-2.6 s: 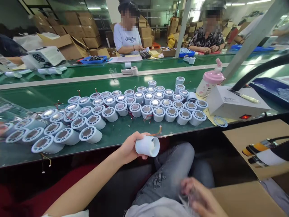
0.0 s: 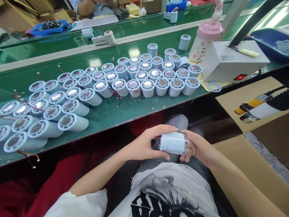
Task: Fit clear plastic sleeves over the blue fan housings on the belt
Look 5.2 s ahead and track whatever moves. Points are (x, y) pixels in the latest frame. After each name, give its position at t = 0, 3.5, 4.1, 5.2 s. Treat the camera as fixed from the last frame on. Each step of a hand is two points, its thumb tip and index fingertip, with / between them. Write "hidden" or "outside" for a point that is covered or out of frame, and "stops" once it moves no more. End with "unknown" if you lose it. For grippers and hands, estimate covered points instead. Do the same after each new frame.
light blue fan housing: (173, 143) (208, 32) stops
clear plastic sleeve: (178, 143) (207, 34) stops
light blue fan housing: (134, 88) (156, 122) (177, 148) (183, 137)
clear plastic sleeve: hidden (224, 148) (190, 134) (191, 139)
left hand: (171, 164)/(178, 131) (155, 103)/(159, 114) (190, 139)/(188, 143) (193, 155)/(191, 131)
right hand: (184, 131)/(178, 140) (223, 150)/(208, 136) (191, 141)/(182, 132) (197, 136)/(199, 148)

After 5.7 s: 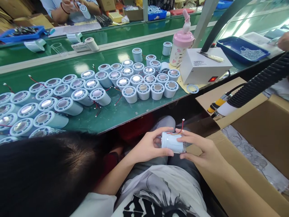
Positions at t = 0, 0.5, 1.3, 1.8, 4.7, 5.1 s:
light blue fan housing: (172, 142) (174, 146) (175, 148) (176, 150) (162, 42) (162, 42)
clear plastic sleeve: (177, 143) (179, 147) (180, 150) (181, 152) (162, 43) (162, 43)
light blue fan housing: (137, 54) (137, 54) (137, 54) (137, 54) (153, 135) (152, 145)
clear plastic sleeve: hidden hidden hidden hidden (259, 143) (168, 132)
left hand: (175, 156)/(174, 130) (175, 166)/(179, 132) (174, 170)/(180, 132) (175, 172)/(181, 133) (153, 119)/(159, 131) (162, 136)/(162, 139)
right hand: (181, 153)/(177, 141) (186, 156)/(183, 139) (188, 162)/(186, 141) (189, 162)/(187, 141) (263, 140)/(246, 146) (174, 139)/(160, 131)

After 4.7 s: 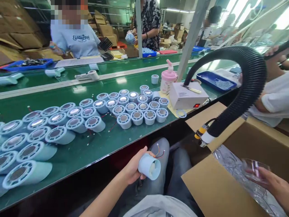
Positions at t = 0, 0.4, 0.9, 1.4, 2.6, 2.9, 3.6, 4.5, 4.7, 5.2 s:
light blue fan housing: (149, 166) (147, 180) (147, 167) (150, 170) (152, 180) (153, 180) (155, 180) (199, 152) (206, 149) (204, 151)
clear plastic sleeve: (255, 171) (165, 161) (158, 166) (160, 170) (163, 178) (163, 179) (165, 178) (197, 154) (202, 151) (199, 152)
left hand: (149, 146)/(155, 160) (158, 167)/(159, 169) (159, 184)/(155, 153) (157, 184)/(160, 157) (156, 203)/(161, 162) (155, 203)/(161, 162) (157, 202)/(162, 165) (199, 156)/(200, 140) (205, 151)/(205, 142) (201, 154)/(201, 141)
right hand: (257, 167)/(244, 173) (172, 168)/(157, 160) (160, 165)/(161, 175) (165, 166)/(164, 169) (168, 181)/(165, 165) (167, 172)/(165, 166) (169, 160)/(165, 186) (194, 163)/(204, 154) (196, 160)/(208, 151) (195, 161)/(207, 151)

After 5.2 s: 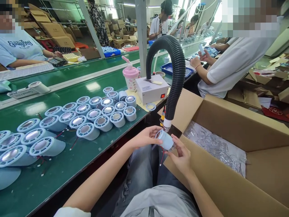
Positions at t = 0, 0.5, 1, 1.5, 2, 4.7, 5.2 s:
light blue fan housing: (165, 140) (161, 172) (147, 181) (141, 182) (148, 173) (75, 104) (75, 104)
clear plastic sleeve: (167, 142) (164, 172) (149, 182) (144, 183) (151, 173) (76, 105) (76, 105)
light blue fan housing: hidden hidden hidden hidden hidden (128, 171) (134, 177)
clear plastic sleeve: hidden hidden hidden hidden hidden (196, 149) (152, 168)
left hand: (165, 144)/(166, 132) (152, 195)/(163, 157) (146, 202)/(154, 159) (141, 199)/(150, 160) (147, 202)/(151, 156) (129, 151)/(135, 157) (140, 172)/(142, 168)
right hand: (167, 150)/(173, 139) (173, 183)/(167, 191) (162, 189)/(157, 166) (157, 193)/(153, 166) (159, 155)/(148, 178) (193, 148)/(187, 148) (150, 174)/(151, 176)

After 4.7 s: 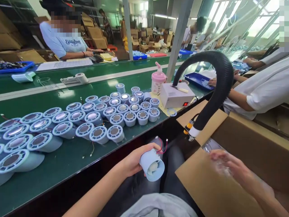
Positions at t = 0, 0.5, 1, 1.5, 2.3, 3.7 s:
light blue fan housing: (152, 165) (156, 172) (163, 168) (163, 171) (164, 174) (165, 175)
clear plastic sleeve: (221, 164) (172, 170) (167, 168) (168, 172) (169, 175) (168, 176)
left hand: (155, 146)/(158, 154) (163, 169)/(163, 166) (165, 186)/(167, 156) (162, 193)/(165, 154) (159, 200)/(166, 159) (160, 193)/(165, 157)
right hand: (218, 161)/(209, 160) (169, 175)/(169, 177) (172, 161)/(176, 172) (173, 184)/(168, 163) (172, 170)/(168, 164) (171, 180)/(164, 167)

